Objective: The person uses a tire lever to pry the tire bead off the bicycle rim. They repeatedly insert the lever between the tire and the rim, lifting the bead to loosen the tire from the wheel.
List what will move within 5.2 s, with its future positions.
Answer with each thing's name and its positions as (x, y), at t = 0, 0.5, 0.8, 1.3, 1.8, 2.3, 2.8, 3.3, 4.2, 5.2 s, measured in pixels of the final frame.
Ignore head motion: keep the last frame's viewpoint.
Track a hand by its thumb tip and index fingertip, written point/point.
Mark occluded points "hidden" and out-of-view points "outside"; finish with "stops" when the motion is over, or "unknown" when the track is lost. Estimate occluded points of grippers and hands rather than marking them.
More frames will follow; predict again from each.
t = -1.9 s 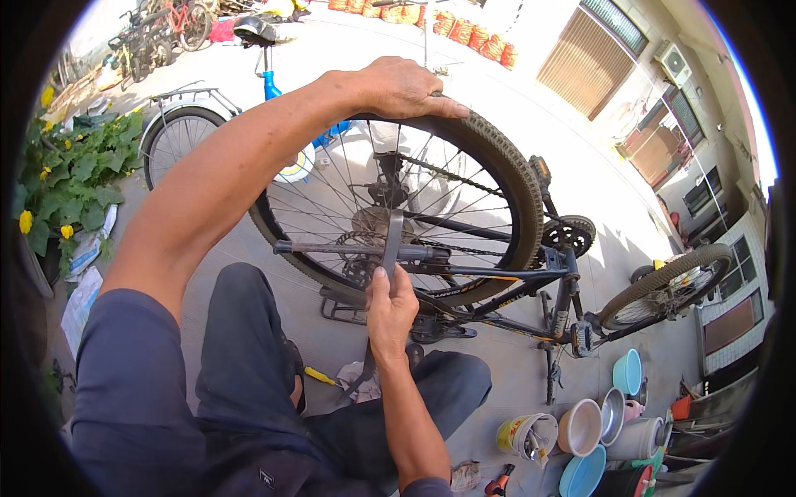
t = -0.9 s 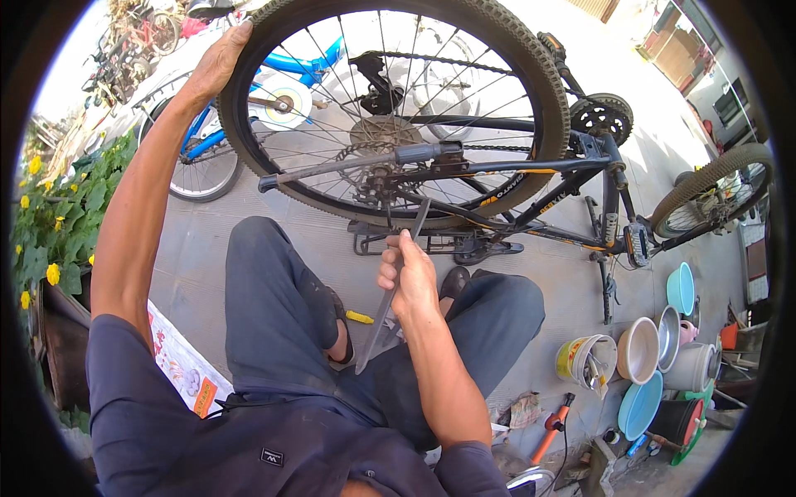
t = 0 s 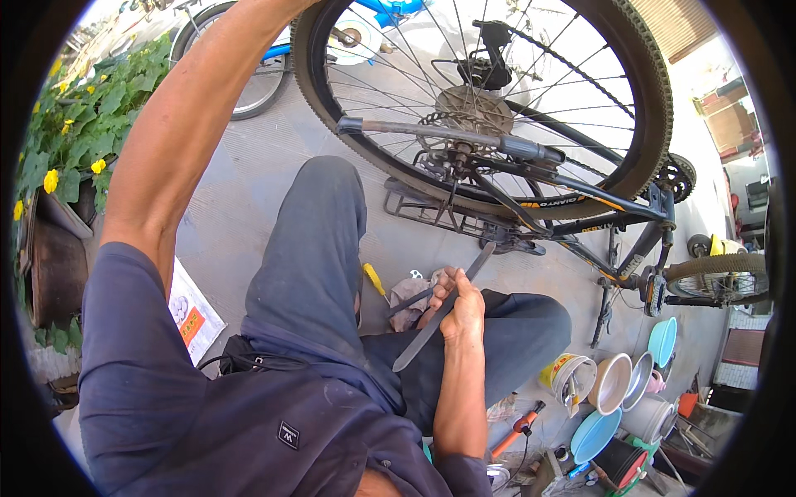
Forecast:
long flat metal tire lever: (445, 308) (475, 288) (533, 264) (604, 205) (644, 180) (675, 158) (699, 113) (694, 86) (712, 93) (533, 148)
bicycle rear wheel with knobby tire: (480, 97) (485, 68) (487, 72) (490, 74) (498, 70) (500, 70) (502, 65) (500, 62) (502, 65) (528, 90)
left hand: outside outside outside outside (612, 17)/outside (629, 27)/outside (630, 20)/outside (627, 15)/outside (631, 21)/outside (602, 1)/outside
right hand: (470, 267)/(448, 267) (493, 275)/(473, 279) (545, 258)/(522, 266) (608, 207)/(585, 218) (646, 182)/(633, 193) (677, 162)/(677, 173) (700, 112)/(702, 124) (693, 84)/(702, 104) (695, 88)/(706, 101) (532, 132)/(543, 125)

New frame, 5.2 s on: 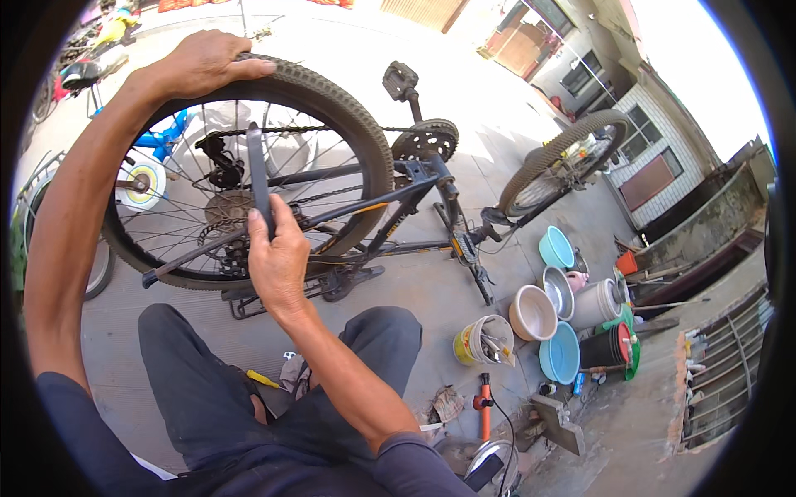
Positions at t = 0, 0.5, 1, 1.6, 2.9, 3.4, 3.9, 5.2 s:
long flat metal tire lever: (265, 221) (302, 281) (297, 289) (319, 277) (388, 86) (392, 72) (291, 195) (276, 352)
bicycle rear wheel with knobby tire: (243, 180) hidden hidden (257, 178) (215, 172) (211, 178) (220, 186) hidden
right hand: (256, 212)/(267, 198) (292, 274)/(296, 264) (290, 286)/(288, 281) (315, 272)/(310, 280) (370, 89)/(390, 100) (358, 81)/(380, 87) (278, 180)/(281, 181) (268, 330)/(271, 335)

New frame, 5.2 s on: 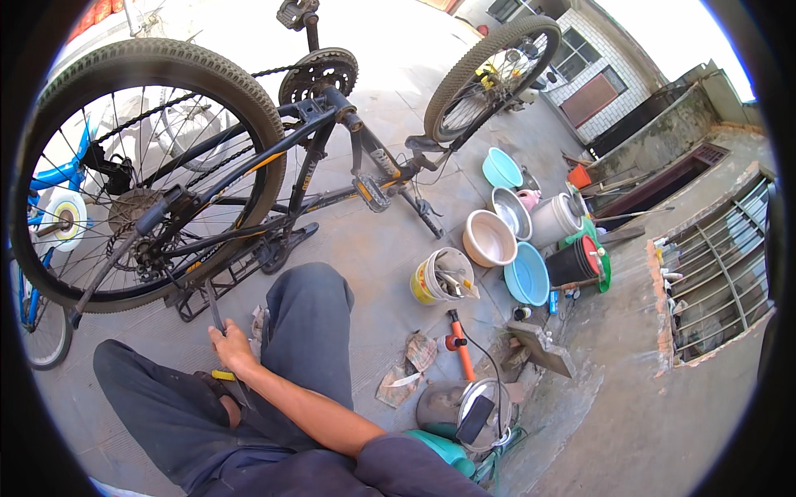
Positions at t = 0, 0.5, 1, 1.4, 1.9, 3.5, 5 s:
long flat metal tire lever: (226, 345) (228, 341) (220, 331) (202, 299) (208, 151) (205, 163) (228, 326)
bicycle rear wheel with knobby tire: hidden hidden (142, 175) (122, 172) (98, 194) (135, 180) hidden
right hand: (211, 325)/(217, 330) (217, 321)/(215, 332) (211, 319)/(209, 331) (198, 297)/(197, 308) (204, 155)/(210, 157) (168, 138)/(177, 114) (217, 287)/(212, 301)

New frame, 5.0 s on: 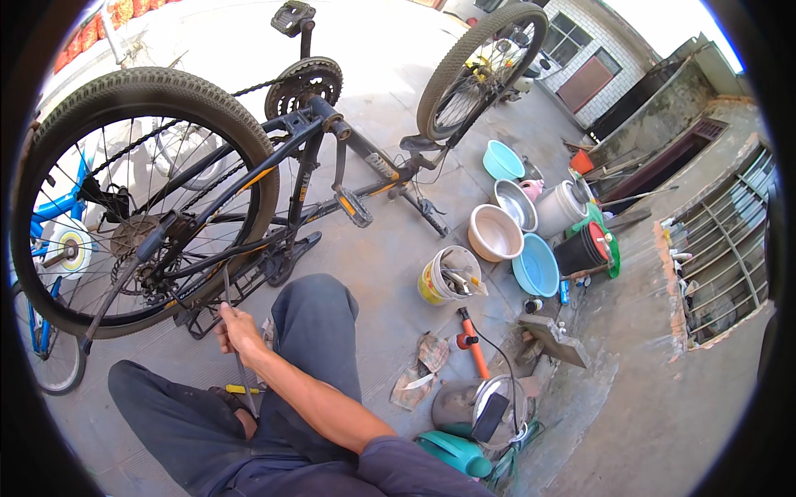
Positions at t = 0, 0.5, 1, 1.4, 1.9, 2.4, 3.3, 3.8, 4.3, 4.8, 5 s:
long flat metal tire lever: (236, 342) (239, 341) (233, 328) (215, 268) (206, 103) (183, 48) (158, 183) (154, 301) (243, 328) stops
bicycle rear wheel with knobby tire: hidden hidden (139, 207) (101, 218) (92, 225) (87, 227) (90, 233) (97, 233) (97, 228) (104, 229) (105, 224)
right hand: (223, 304)/(219, 318) (232, 305)/(227, 315) (226, 319)/(224, 329) (216, 277)/(219, 288) (208, 110)/(218, 95) (180, 51)/(191, 40) (156, 198)/(161, 162) (148, 319)/(158, 323) (235, 335)/(244, 346) (239, 338)/(238, 345) (241, 343)/(239, 341)

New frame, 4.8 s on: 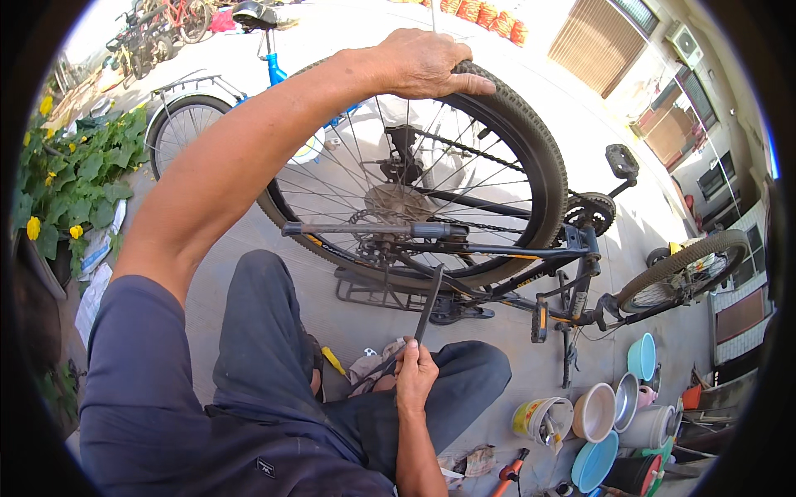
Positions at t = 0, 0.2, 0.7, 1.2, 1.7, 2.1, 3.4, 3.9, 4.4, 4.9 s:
long flat metal tire lever: (418, 338) (416, 336) (492, 277) (583, 186) (597, 158) (601, 112) (413, 336) (405, 339) (404, 336) (492, 256)
left hand: (488, 92)/(452, 66) (502, 94)/(451, 72) (503, 89)/(449, 75) (509, 86)/(453, 77) (506, 83)/(453, 82) (507, 83)/(454, 80) (406, 50)/(391, 44) (348, 57)/(336, 59) (441, 65)/(408, 58) (469, 69)/(425, 70)
right hand: (412, 342)/(401, 343) (409, 345)/(403, 342) (493, 296)/(497, 282) (592, 196)/(594, 186) (606, 165)/(607, 155) (600, 113)/(603, 114) (398, 324)/(398, 340) (392, 326)/(388, 341) (398, 335)/(396, 333) (494, 264)/(492, 254)

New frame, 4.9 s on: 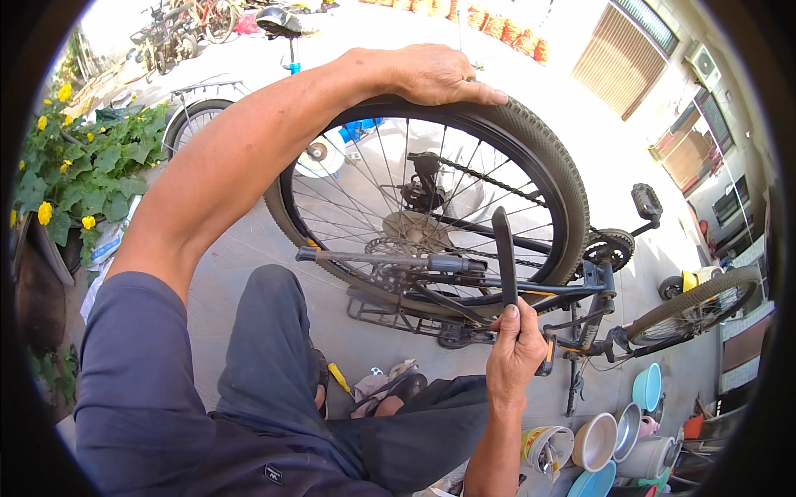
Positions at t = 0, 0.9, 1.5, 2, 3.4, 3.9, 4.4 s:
long flat metal tire lever: (510, 298) (630, 152) (643, 130) (643, 124) (429, 294) (478, 295) (569, 231)
bicycle rear wheel with knobby tire: (425, 207) (418, 198) (422, 204) (426, 208) (417, 210) (408, 206) (413, 211)
left hand: (501, 102)/(454, 98) (510, 99)/(458, 104) (523, 106)/(468, 102) (524, 107)/(470, 106) (492, 84)/(465, 79) (408, 78)/(392, 88) (497, 95)/(444, 95)
right hand: (511, 307)/(510, 295) (606, 151)/(624, 167) (614, 134)/(621, 141) (602, 121)/(613, 125) (421, 286)/(422, 289) (467, 300)/(471, 284) (566, 244)/(573, 233)

